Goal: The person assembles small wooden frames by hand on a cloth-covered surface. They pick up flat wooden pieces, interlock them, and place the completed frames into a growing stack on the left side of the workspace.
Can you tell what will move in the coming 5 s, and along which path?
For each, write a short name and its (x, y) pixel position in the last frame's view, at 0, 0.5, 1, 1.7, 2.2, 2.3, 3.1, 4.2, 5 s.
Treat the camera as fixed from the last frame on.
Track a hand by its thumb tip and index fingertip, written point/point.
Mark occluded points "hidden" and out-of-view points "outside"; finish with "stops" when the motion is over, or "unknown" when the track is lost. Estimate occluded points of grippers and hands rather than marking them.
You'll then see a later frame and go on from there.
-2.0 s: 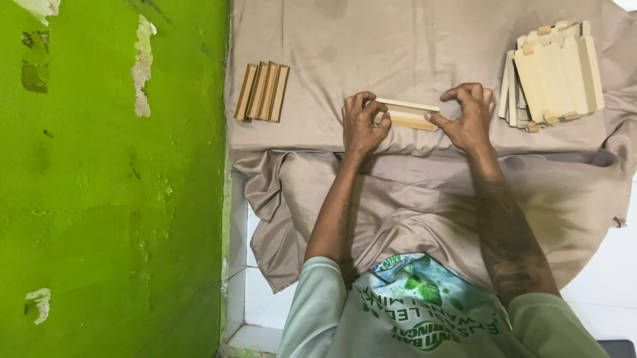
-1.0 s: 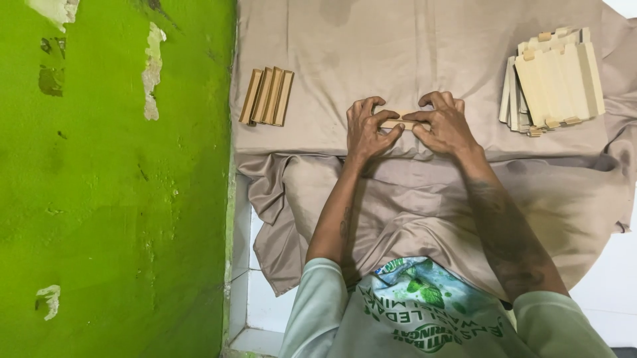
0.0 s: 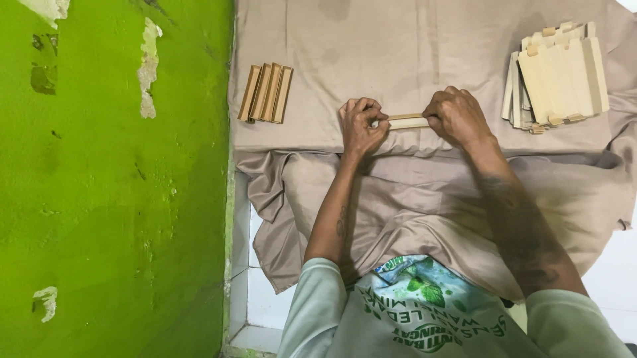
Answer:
small folded brown cardboard frame: (406, 121) (408, 121) (421, 123) (420, 119) (416, 115) (415, 115) (412, 113) (409, 110) (406, 113)
left hand: (384, 121)/(385, 122) (401, 134)/(403, 119) (394, 121)/(391, 116) (404, 127)/(395, 124) (390, 115)/(388, 116) (389, 115)/(387, 113) (389, 119)/(391, 117) (397, 123)/(389, 117) (389, 111)/(390, 112)
right hand: (428, 119)/(427, 117) (410, 139)/(406, 120) (427, 143)/(432, 111) (432, 137)/(447, 106) (439, 123)/(456, 94) (439, 123)/(450, 101) (437, 120)/(440, 113) (428, 114)/(432, 105) (430, 112)/(433, 107)

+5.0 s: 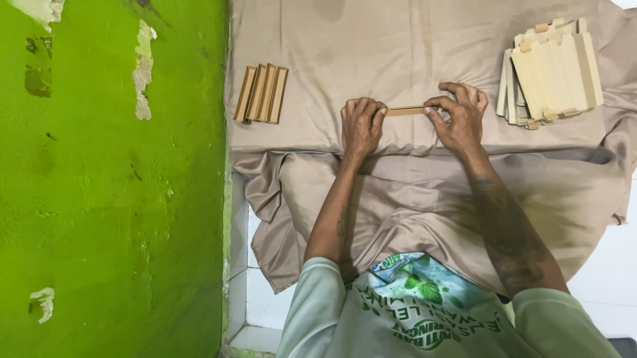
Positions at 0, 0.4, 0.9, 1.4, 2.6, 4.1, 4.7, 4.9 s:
left hand: (384, 109)/(385, 111) (392, 115)/(387, 100) (407, 114)/(404, 111) (409, 116)/(408, 111) (408, 113)/(407, 106) (391, 115)/(392, 100) (403, 111)/(401, 98) (407, 114)/(407, 109)
right hand: (425, 110)/(428, 106) (432, 108)/(433, 104) (429, 111)/(429, 107) (428, 109)/(431, 106) (431, 113)/(431, 109) (435, 113)/(442, 99) (428, 111)/(433, 104) (428, 116)/(430, 111)

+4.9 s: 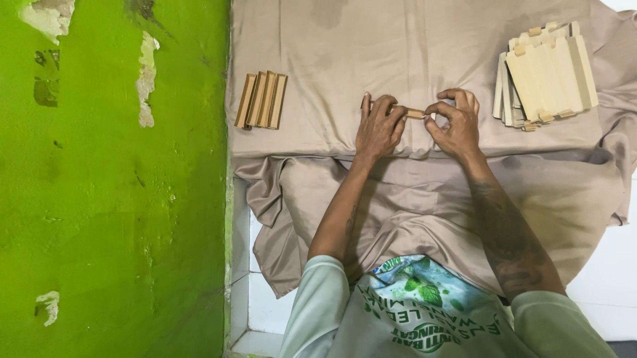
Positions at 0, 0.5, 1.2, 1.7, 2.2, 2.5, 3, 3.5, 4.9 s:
left hand: (404, 117)/(404, 112) (410, 121)/(407, 117) (408, 118)/(408, 108) (407, 119)/(408, 108) (407, 118)/(407, 107) (385, 122)/(381, 104) (378, 123)/(377, 115) (376, 121)/(375, 115) (380, 103)/(367, 92)
right hand: (425, 119)/(428, 114) (424, 118)/(427, 111) (427, 119)/(425, 97) (411, 114)/(426, 95) (413, 124)/(416, 105) (418, 119)/(419, 107) (411, 123)/(412, 111) (413, 120)/(415, 108) (432, 115)/(432, 104)

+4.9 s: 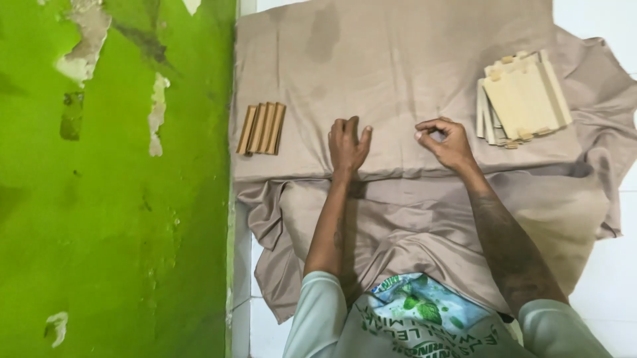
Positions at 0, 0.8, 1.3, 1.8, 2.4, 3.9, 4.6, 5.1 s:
flat cream cardboard blank: (525, 100) (504, 98) (394, 131) (395, 129) (396, 128) stops
left hand: (369, 128)/(357, 119) (364, 130)/(356, 119) (378, 152)/(375, 136) (367, 143)/(362, 140) (363, 132)/(364, 129) (367, 148)/(367, 135) (373, 140)/(364, 128) (373, 139)/(362, 123)
right hand: (417, 138)/(417, 128) (498, 123)/(495, 114) (403, 150)/(407, 136) (420, 130)/(423, 131) (427, 127)/(430, 116) (422, 142)/(418, 129) (412, 135)/(424, 120) (410, 136)/(431, 110)

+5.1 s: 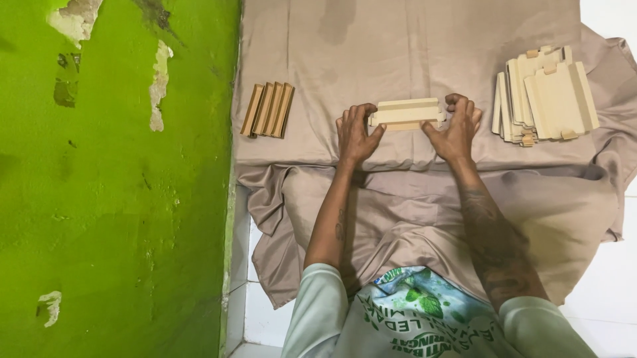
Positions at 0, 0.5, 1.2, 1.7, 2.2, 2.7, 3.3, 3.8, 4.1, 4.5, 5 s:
left hand: (385, 128)/(375, 110) (384, 130)/(390, 128) (390, 141)/(389, 133) (386, 137)/(380, 122) (387, 134)/(380, 128) (383, 126)/(380, 126) (384, 125)/(372, 124) (392, 126)/(373, 118) (379, 124)/(371, 114) (386, 120)/(365, 123) (412, 134)/(383, 101)
right hand: (424, 127)/(448, 101) (428, 127)/(419, 127) (433, 129)/(429, 126) (427, 133)/(434, 117) (425, 129)/(430, 127) (425, 125)/(428, 121) (426, 122)/(443, 116) (416, 125)/(444, 106) (434, 123)/(451, 100) (417, 137)/(425, 122) (415, 148)/(425, 110)

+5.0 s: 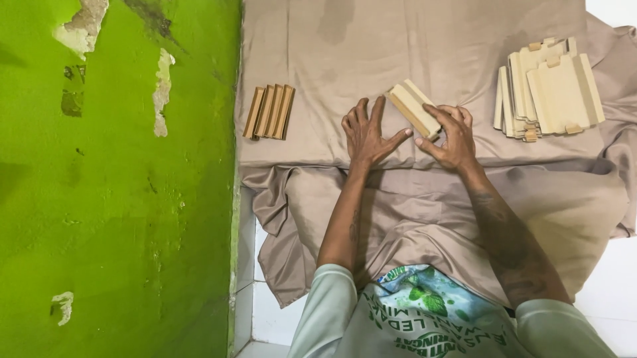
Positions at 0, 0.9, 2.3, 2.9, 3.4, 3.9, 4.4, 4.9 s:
flat cream cardboard blank: (414, 109) (407, 121) (406, 118) (407, 116) (406, 116) (405, 116) (406, 117) (406, 111)
left hand: (412, 132)/(383, 99) (385, 131)/(393, 110) (391, 128)/(377, 125) (388, 124)/(378, 117) (385, 126)/(387, 120) (392, 134)/(400, 127) (383, 132)/(379, 130) (385, 132)/(375, 119)
right hand: (416, 145)/(426, 107) (426, 127)/(423, 118) (424, 122)/(438, 116) (420, 124)/(443, 102) (433, 125)/(420, 120) (420, 131)/(407, 128) (434, 127)/(436, 123) (426, 128)/(438, 106)

